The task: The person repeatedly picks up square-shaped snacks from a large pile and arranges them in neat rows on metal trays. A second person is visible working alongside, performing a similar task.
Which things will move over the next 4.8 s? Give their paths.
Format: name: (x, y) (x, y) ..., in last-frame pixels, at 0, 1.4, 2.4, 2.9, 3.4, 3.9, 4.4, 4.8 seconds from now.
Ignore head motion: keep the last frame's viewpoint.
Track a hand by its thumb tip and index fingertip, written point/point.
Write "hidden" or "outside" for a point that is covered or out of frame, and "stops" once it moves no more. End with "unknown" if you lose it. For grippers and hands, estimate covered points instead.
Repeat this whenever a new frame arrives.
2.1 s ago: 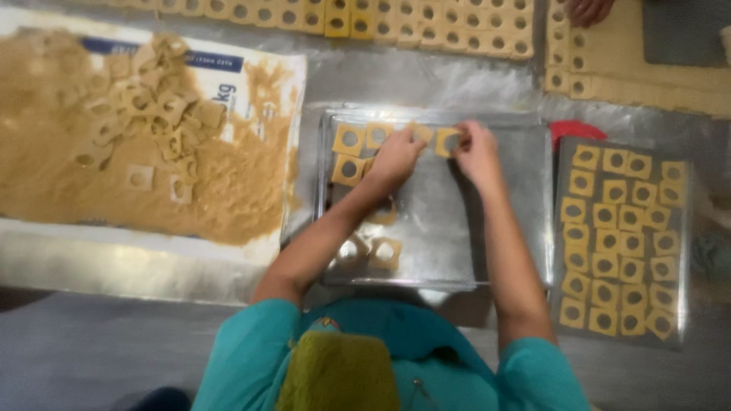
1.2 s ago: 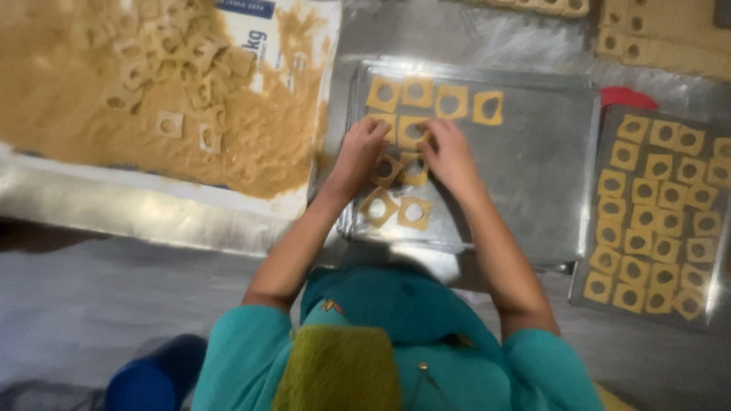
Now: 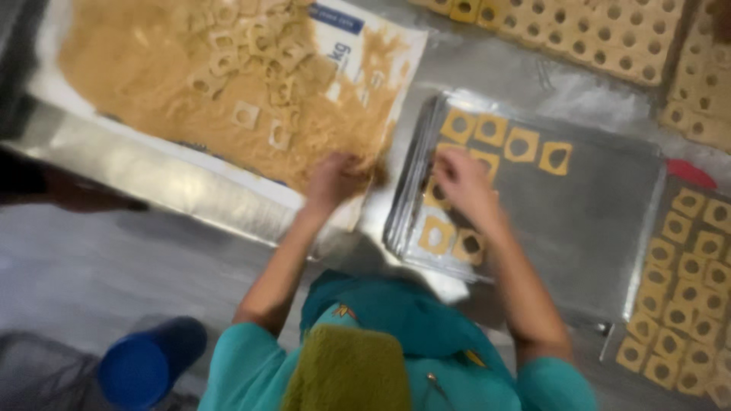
left hand: (358, 178)/(355, 163) (290, 116)/(277, 79) (302, 124)/(299, 114) (303, 114)/(299, 104) (316, 107)/(324, 90) (329, 111)/(329, 112) (364, 118)/(357, 119) (327, 137)/(336, 122)
right hand: (440, 173)/(438, 162) (301, 100)/(279, 72) (349, 113)/(353, 111) (351, 107)/(347, 96) (370, 114)/(365, 110) (375, 92)/(373, 95) (378, 113)/(383, 117) (358, 144)/(356, 131)

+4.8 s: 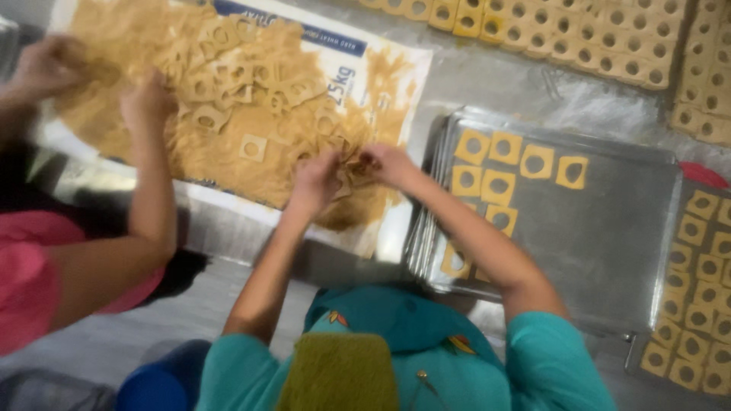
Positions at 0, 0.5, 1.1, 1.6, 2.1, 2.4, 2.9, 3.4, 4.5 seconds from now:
square dough piece with hole: hidden hidden hidden hidden (469, 150) (547, 172) (526, 177) (505, 182) (505, 182)
square dough piece with hole: hidden (373, 127) (357, 140) (376, 141) (561, 169) (561, 191) (539, 188) stops
square dough piece with hole: hidden hidden hidden hidden hidden hidden (574, 217) (554, 213) (552, 211)
square dough piece with hole: hidden hidden hidden hidden hidden hidden hidden (563, 252) (528, 259)
left hand: (335, 168)/(342, 153) (316, 162)/(306, 144) (323, 156)/(315, 138) (351, 169)/(351, 154) (483, 161)/(484, 146) (549, 180)/(558, 172) (547, 198)/(552, 191) (524, 231)/(535, 227) (505, 241)/(517, 214)
right hand: (366, 171)/(362, 158) (366, 139)/(365, 123) (363, 149)/(355, 142) (380, 145)/(376, 132) (565, 175)/(565, 163) (563, 190)/(555, 177) (578, 209)/(576, 192) (566, 244)/(563, 223) (547, 217)/(549, 202)

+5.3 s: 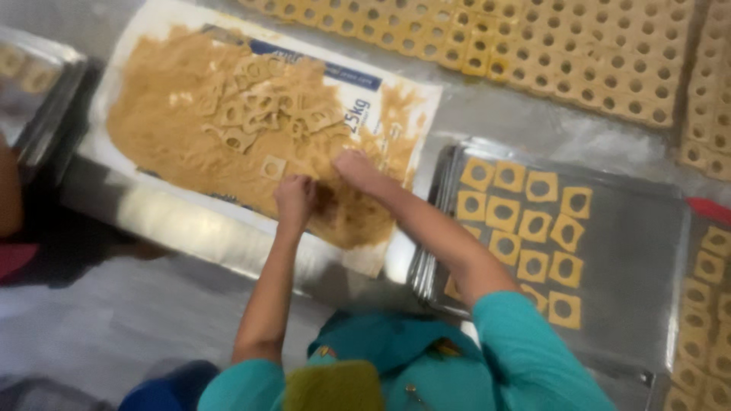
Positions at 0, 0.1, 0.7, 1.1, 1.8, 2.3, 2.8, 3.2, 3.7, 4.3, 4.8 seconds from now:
square dough piece with hole: hidden hidden hidden hidden hidden hidden hidden (397, 158) (391, 184) (616, 220) (706, 276)
square dough piece with hole: hidden hidden hidden hidden hidden hidden hidden hidden hidden (396, 183) (648, 230)
left hand: (313, 182)/(308, 182) (309, 170)/(304, 171) (326, 154)/(323, 145) (312, 142)/(312, 146) (361, 178)/(361, 171) (338, 172)/(340, 164) (358, 212)/(361, 190) (326, 181)/(323, 167) (317, 203)/(320, 180) (386, 186)/(393, 171) (618, 230)/(633, 208)
right hand: (340, 169)/(336, 163) (345, 174)/(338, 167) (337, 160)/(328, 145) (368, 143)/(364, 131) (378, 166)/(374, 157) (381, 169)/(383, 152) (386, 159)/(382, 150) (389, 160)/(384, 150) (378, 193)/(380, 173) (605, 224)/(618, 208) (711, 268)/(721, 262)

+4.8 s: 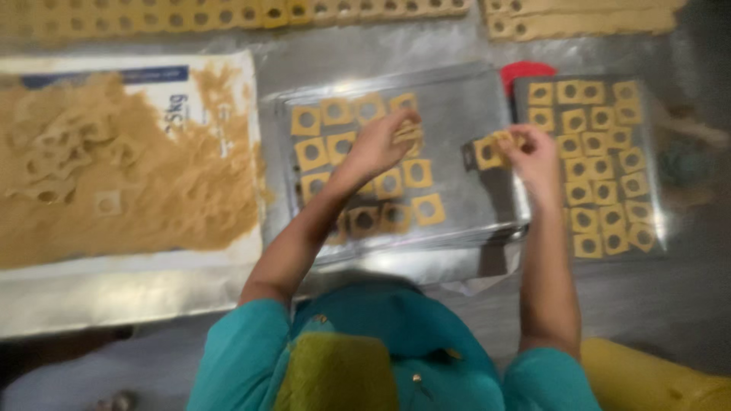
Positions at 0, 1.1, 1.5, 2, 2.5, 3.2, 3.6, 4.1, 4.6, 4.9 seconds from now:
square dough piece with hole: (493, 150) (476, 109) (485, 95) stops
square dough piece with hole: hidden hidden hidden (482, 135) (490, 132) (491, 133) (497, 135) (485, 119) (474, 111) (466, 126)
square dough piece with hole: (407, 132) (446, 117) (435, 144) (433, 148) (434, 136) stops
left hand: (412, 141)/(414, 118) (450, 121)/(452, 104) (436, 135)/(441, 123) (434, 119)/(434, 104) (434, 157)/(438, 146) (427, 158)/(429, 144) (397, 166)/(399, 154) (335, 179)/(335, 168) (300, 184)/(301, 176) (247, 186)/(248, 178)
right hand: (501, 141)/(506, 133) (485, 91)/(478, 80) (478, 126)/(473, 112) (484, 133)/(480, 120) (496, 127)/(491, 114) (493, 151)/(491, 136) (510, 120)/(508, 121) (492, 111)/(495, 108) (488, 106)/(485, 100) (326, 120)/(314, 111)

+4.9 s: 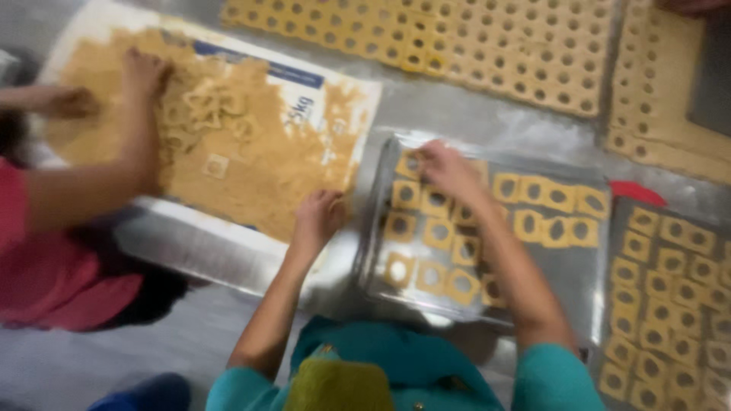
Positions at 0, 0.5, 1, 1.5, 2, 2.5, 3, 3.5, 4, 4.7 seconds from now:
small stack of dough squares: hidden hidden hidden hidden hidden hidden hidden hidden (334, 164) (317, 180)
left hand: (336, 203)/(340, 196) (266, 213)/(248, 198) (239, 214)/(232, 202) (250, 198)/(247, 183) (291, 192)/(283, 174) (291, 188)/(293, 186) (281, 163)/(276, 160) (319, 190)/(311, 181) (308, 185)/(304, 184) (290, 168)/(291, 170)
right hand: (427, 168)/(419, 155) (249, 167)/(233, 149) (228, 154)/(219, 133) (292, 163)/(286, 150) (316, 186)/(302, 172) (333, 191)/(327, 184) (299, 173)/(303, 167) (323, 183)/(319, 179) (341, 147)/(331, 153) (318, 184)/(320, 178)

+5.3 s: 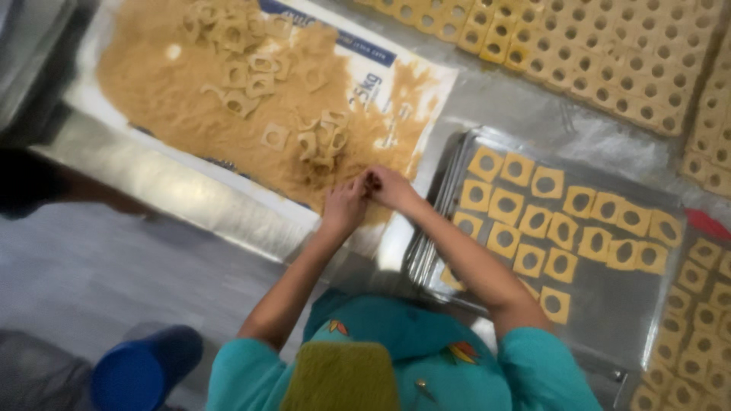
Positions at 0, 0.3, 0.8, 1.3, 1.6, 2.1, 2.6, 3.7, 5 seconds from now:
small stack of dough squares: (372, 180) (381, 151) (342, 147) (370, 141) (365, 167) (536, 187) (674, 279) (644, 288) hidden
square dough piece with hole: hidden hidden hidden hidden hidden (366, 166) (461, 167) (587, 255) (583, 254)
left hand: (364, 199)/(366, 174) (363, 193)/(356, 171) (313, 165)/(303, 144) (329, 173)/(329, 146) (329, 169)/(327, 142) (366, 168)/(366, 145) (467, 174)/(469, 148) (584, 249)/(602, 230) (541, 237)/(565, 220)
right hand: (366, 190)/(365, 176) (378, 145)/(379, 139) (341, 153)/(340, 140) (366, 144)/(373, 138) (359, 171)/(361, 161) (554, 173)/(551, 164) (674, 279)/(678, 265) (680, 272)/(678, 258) (597, 251)/(602, 242)

